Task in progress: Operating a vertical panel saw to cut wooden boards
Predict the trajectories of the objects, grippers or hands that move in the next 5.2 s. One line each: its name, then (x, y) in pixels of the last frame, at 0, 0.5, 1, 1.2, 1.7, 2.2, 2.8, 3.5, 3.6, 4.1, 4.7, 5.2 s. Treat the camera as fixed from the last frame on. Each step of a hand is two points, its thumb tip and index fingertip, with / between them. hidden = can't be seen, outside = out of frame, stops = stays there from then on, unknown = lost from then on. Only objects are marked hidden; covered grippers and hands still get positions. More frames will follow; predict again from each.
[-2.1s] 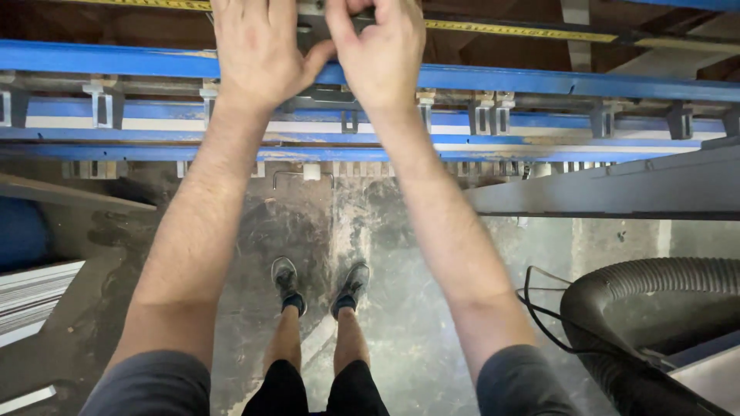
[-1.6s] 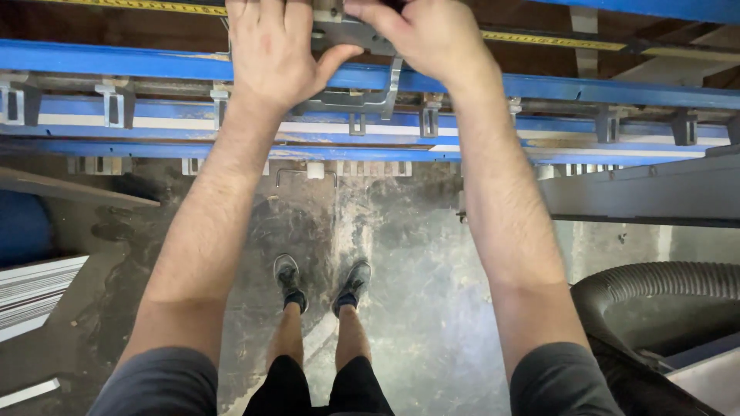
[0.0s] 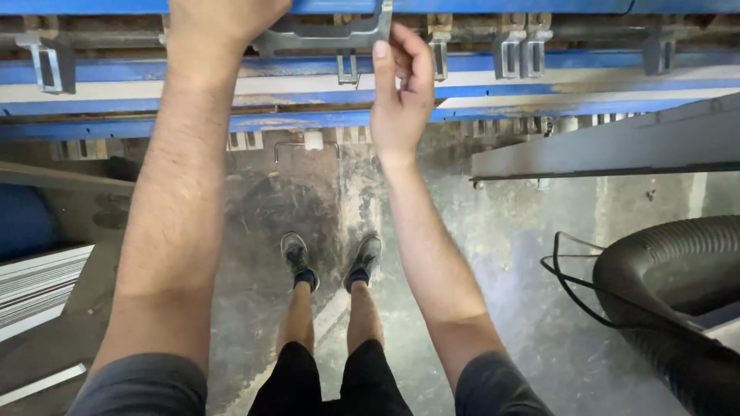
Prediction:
grey metal flip stop: (324, 23) (320, 19) outside outside hidden hidden hidden hidden hidden hidden hidden outside
right hand: (383, 50)/(394, 30) (385, 46)/(390, 24) (386, 112)/(386, 103) (387, 263)/(382, 263) outside outside outside outside outside outside outside outside

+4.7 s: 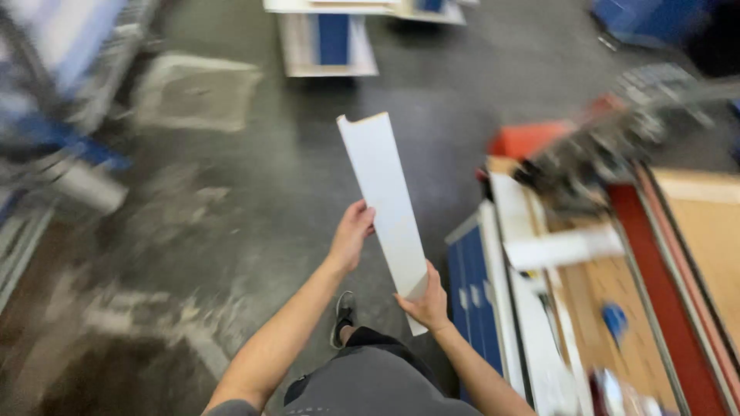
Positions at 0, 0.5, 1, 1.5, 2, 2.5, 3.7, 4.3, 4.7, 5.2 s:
white laminated board: (387, 214) (186, 234) (38, 340) outside outside outside outside outside outside outside
left hand: (371, 210)/(368, 202) (165, 225)/(168, 226) outside outside outside outside outside outside outside outside
right hand: (396, 296)/(427, 260) (235, 251)/(232, 242) (89, 278)/(84, 269) outside outside outside outside outside outside outside

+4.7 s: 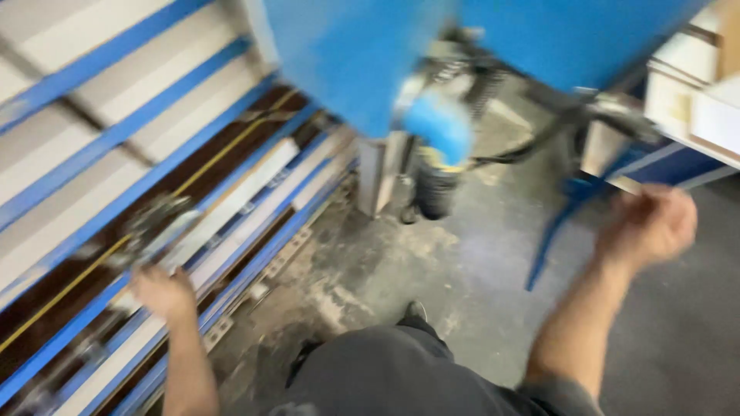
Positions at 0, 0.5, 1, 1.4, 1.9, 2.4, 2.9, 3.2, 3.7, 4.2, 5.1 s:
white laminated board: (220, 214) (179, 210) (179, 210) (179, 210) (190, 210) (199, 216) (192, 218) (189, 216) (191, 221) (185, 222) (183, 229)
blue saw carriage with lever handle: (451, 52) (451, 52) (451, 52) (437, 60) (386, 108) (410, 88) (398, 97) (392, 107) (391, 120) (384, 127) (355, 121)
left hand: (178, 267)/(152, 264) (329, 304)/(316, 295) (327, 338)/(310, 336) (247, 253)/(235, 245) (212, 211)/(191, 190) (214, 213)/(188, 187) (213, 211)/(190, 182) (208, 212)/(185, 182) (212, 215)/(186, 184) (209, 219)/(179, 187) (208, 221)/(182, 189)
right hand: (662, 187)/(643, 199) outside unknown

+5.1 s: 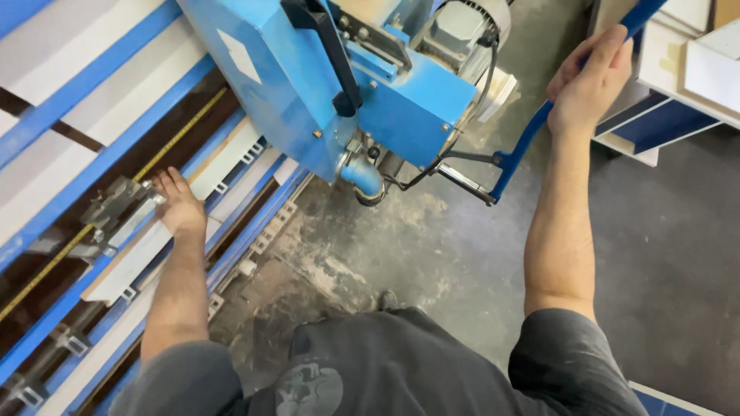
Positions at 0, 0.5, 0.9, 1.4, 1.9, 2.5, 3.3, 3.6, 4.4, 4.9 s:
white laminated board: (173, 210) (169, 211) (173, 209) (176, 209) (189, 215) (253, 289) (238, 267) (240, 269) (256, 171) (263, 138)
grey metal flip stop: (123, 213) (123, 213) (123, 213) (123, 213) (123, 213) (123, 213) (123, 213) (123, 213) (135, 214) (147, 215)
blue saw carriage with lever handle: (353, 92) (341, 118) (345, 149) (365, 195) (374, 178) (386, 125) outside stops
left hand: (199, 203)/(167, 171) (201, 205)/(167, 170) (201, 205)/(168, 169) (203, 203)/(172, 166) (212, 197)/(199, 190) (253, 306)/(234, 305) (239, 275)/(237, 270) (231, 265)/(258, 254) (157, 244)/(153, 237) (180, 239)/(172, 232)
right hand: (619, 40)/(580, 63) (531, 107)/(511, 128) (473, 163)/(465, 185) (524, 249)/(503, 264) (572, 222)/(554, 239) (492, 162)/(496, 163) (380, 249)/(379, 249) (296, 275)/(273, 250) (281, 161)/(274, 152) (275, 134)/(266, 124)

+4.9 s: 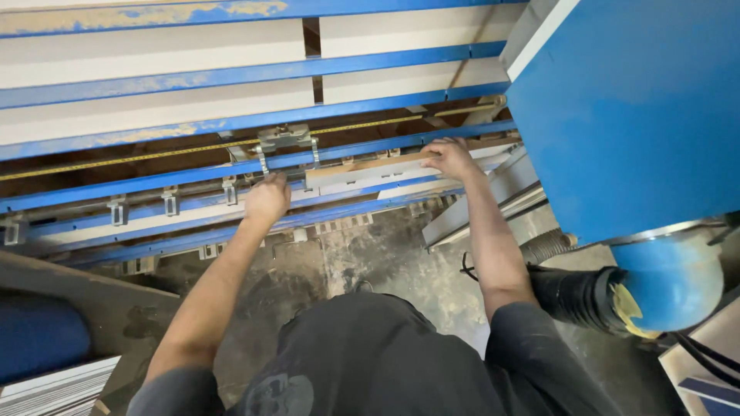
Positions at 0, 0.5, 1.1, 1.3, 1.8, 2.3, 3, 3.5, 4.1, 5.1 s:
white laminated board: (410, 162) (417, 157) (404, 151) (414, 151) (407, 154) (407, 154) (394, 153) (385, 158) (372, 166) (368, 160)
blue saw carriage with lever handle: (636, 127) (636, 127) (636, 127) (636, 127) (682, 281) (629, 266) (589, 231) (583, 223) (523, 210) (520, 203)
left hand: (290, 185)/(289, 174) (341, 170)/(339, 165) (336, 162)/(331, 161) (337, 159)/(336, 154) (374, 236)/(373, 223) (374, 181)/(375, 170) (381, 165)/(388, 138) (371, 167)/(393, 143) (363, 178)/(387, 151) (364, 168)/(386, 145)
right hand: (422, 166)/(422, 153) (426, 162)/(426, 151) (418, 221)/(428, 217) (550, 381)/(584, 380) outside outside (494, 407)/outside (470, 395)/(460, 412) (439, 350)/(431, 358) outside

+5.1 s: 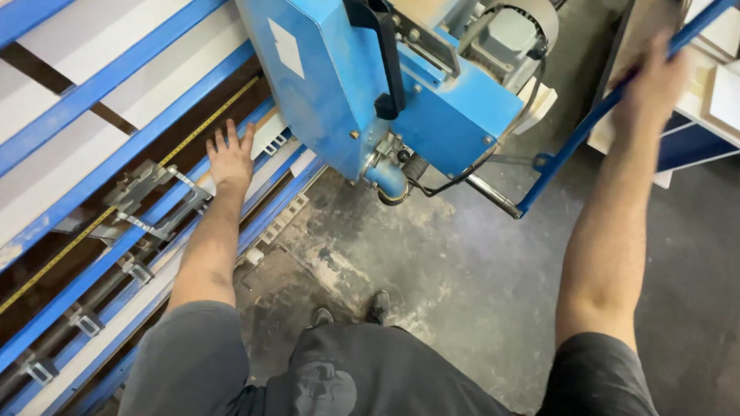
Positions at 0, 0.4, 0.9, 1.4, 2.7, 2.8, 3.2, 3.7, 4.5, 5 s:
white laminated board: (245, 150) (245, 154) (240, 152) (242, 146) (253, 150) (254, 151) (281, 247) (367, 303) outside outside
blue saw carriage with lever handle: (387, 98) (388, 104) (369, 121) (372, 157) (396, 158) (398, 148) (393, 118) (385, 81) stops
left hand: (249, 160)/(250, 125) (249, 163)/(249, 127) (247, 165)/(246, 126) (248, 164)/(247, 124) (254, 151)/(247, 148) (251, 153)/(243, 151) (273, 251)/(264, 249) (358, 297)/(353, 284) outside outside
right hand: (653, 46)/(642, 62) (673, 61)/(658, 79) (561, 128)/(546, 147) (475, 202)/(471, 222) (634, 206)/(620, 229) (660, 181)/(644, 202) (530, 171)/(531, 175) (472, 251)/(465, 250) outside outside

